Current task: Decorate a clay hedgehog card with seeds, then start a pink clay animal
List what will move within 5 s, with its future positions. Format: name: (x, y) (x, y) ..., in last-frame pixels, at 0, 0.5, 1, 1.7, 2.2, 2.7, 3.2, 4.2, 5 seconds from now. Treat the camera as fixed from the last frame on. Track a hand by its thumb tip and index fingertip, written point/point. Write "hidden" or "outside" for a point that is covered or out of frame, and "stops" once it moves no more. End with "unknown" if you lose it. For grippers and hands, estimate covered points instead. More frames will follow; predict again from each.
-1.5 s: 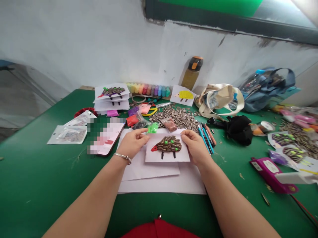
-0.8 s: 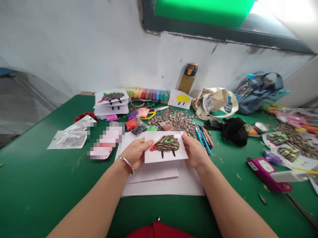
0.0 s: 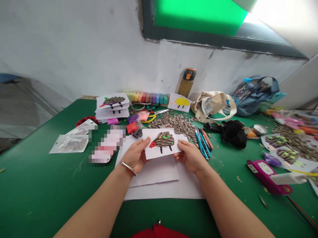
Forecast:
seed-decorated clay hedgehog card: (162, 142) (162, 143) (162, 142) (164, 139) (162, 139) (160, 140) (155, 133) (112, 98) (112, 98)
left hand: (152, 139)/(155, 137) (152, 139)/(155, 137) (151, 139)/(155, 137) (152, 141)/(153, 138) (152, 141)/(153, 138) (149, 138)/(149, 139) (130, 131)/(143, 133) (138, 138)/(146, 142) (144, 137)/(146, 139)
right hand: (176, 143)/(174, 142) (176, 143)/(173, 142) (177, 143)/(175, 141) (179, 143)/(179, 140) (177, 145)/(177, 141) (174, 145)/(174, 143) (169, 137)/(171, 136) (133, 93)/(132, 93) (158, 163)/(155, 167)

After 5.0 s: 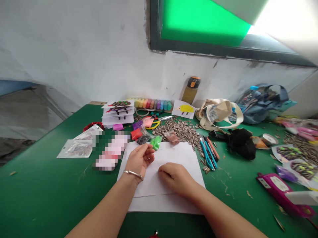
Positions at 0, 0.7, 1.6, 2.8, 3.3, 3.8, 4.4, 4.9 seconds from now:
small white paper sheet: (156, 172) (156, 172) (156, 172) (156, 172) (156, 172) (156, 172) (166, 176) (167, 161)
left hand: (149, 144)/(151, 147) (157, 151)/(158, 147) (161, 157)/(163, 155) (161, 158)/(162, 150) (160, 157)/(162, 148) (154, 154)/(155, 149) (156, 154)/(156, 157) (151, 147)/(150, 151)
right hand: (163, 172)/(160, 176) (162, 183)/(155, 173) (167, 183)/(157, 170) (167, 180)/(161, 161) (164, 180)/(162, 157) (171, 168)/(168, 153) (182, 150)/(184, 155) (190, 148)/(184, 148)

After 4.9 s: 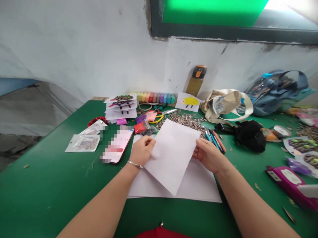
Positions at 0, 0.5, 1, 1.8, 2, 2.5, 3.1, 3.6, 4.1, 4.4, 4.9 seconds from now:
small white paper sheet: (171, 154) (173, 153) (172, 147) (173, 149) (173, 148) (173, 149) (174, 148) (175, 147) (177, 142) (176, 151) (176, 153)
left hand: (155, 141)/(154, 144) (162, 144)/(157, 151) (162, 142)/(154, 150) (164, 145)/(160, 150) (165, 145)/(160, 150) (164, 144)/(160, 151) (163, 143)/(159, 151) (162, 142)/(159, 150) (161, 142)/(161, 141) (160, 142)/(160, 139) (160, 140)/(160, 138)
right hand: (195, 141)/(189, 141) (187, 144)/(183, 146) (185, 145)/(182, 146) (186, 147)/(181, 144) (187, 145)/(181, 145) (185, 146)/(180, 145) (186, 146)/(181, 146) (186, 146)/(181, 145) (188, 146)/(183, 139) (189, 146)/(185, 141) (189, 147)/(185, 143)

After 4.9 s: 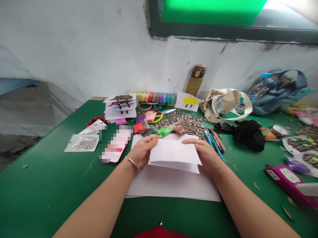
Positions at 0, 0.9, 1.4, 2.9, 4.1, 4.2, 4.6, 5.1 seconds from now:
small white paper sheet: (174, 152) (171, 143) (170, 139) (170, 135) (181, 158) (179, 155) (175, 162) (173, 151)
left hand: (159, 139)/(160, 137) (160, 140)/(160, 138) (160, 143)/(159, 141) (162, 146)/(159, 143) (165, 159)/(163, 160) (163, 156)/(163, 155) (160, 147)/(159, 143) (163, 147)/(158, 151)
right hand: (188, 146)/(184, 142) (188, 142)/(187, 145) (185, 143)/(185, 148) (186, 142)/(187, 147) (178, 145)/(187, 151) (176, 143)/(183, 149) (180, 155)/(182, 161) (180, 147)/(179, 152)

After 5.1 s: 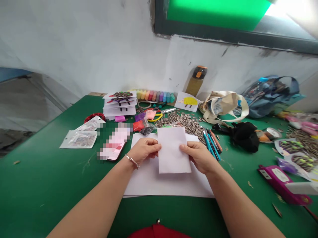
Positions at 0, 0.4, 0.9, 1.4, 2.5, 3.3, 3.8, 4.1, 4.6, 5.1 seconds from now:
small white paper sheet: (173, 150) (172, 149) (172, 156) (172, 158) (168, 146) (165, 141) (166, 144) (169, 149) (169, 144) (172, 150)
left hand: (164, 146)/(158, 149) (163, 144)/(159, 148) (165, 149)/(157, 154) (165, 150)/(158, 154) (160, 142)/(153, 146) (155, 138)/(152, 142) (158, 140)/(153, 144) (163, 144)/(154, 149) (163, 144)/(155, 149) (165, 148)/(157, 154)
right hand: (181, 146)/(179, 151) (179, 147)/(178, 151) (184, 142)/(179, 143) (186, 139)/(186, 146) (179, 147)/(184, 154) (176, 155)/(181, 163) (179, 161)/(181, 168) (177, 160)/(177, 166) (175, 153)/(176, 160) (182, 142)/(178, 143)

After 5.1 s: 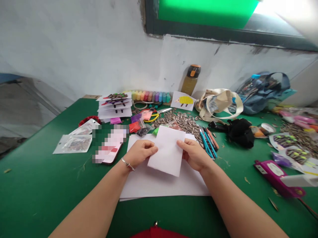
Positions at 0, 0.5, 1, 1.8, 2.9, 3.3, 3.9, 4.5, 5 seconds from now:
small white paper sheet: (167, 150) (170, 152) (170, 156) (165, 148) (161, 141) (161, 141) (162, 144) (166, 153) (164, 155)
left hand: (160, 149)/(153, 155) (161, 151)/(157, 156) (161, 154)/(155, 158) (158, 147)/(154, 152) (155, 142)/(150, 147) (154, 141)/(149, 147) (155, 143)/(150, 148) (159, 151)/(153, 155) (157, 147)/(155, 151)
right hand: (178, 141)/(174, 143) (182, 137)/(184, 142) (184, 136)/(183, 139) (177, 140)/(175, 145) (170, 149)/(176, 158) (169, 156)/(175, 162) (171, 152)/(172, 159) (180, 140)/(185, 145) (179, 147)/(181, 148)

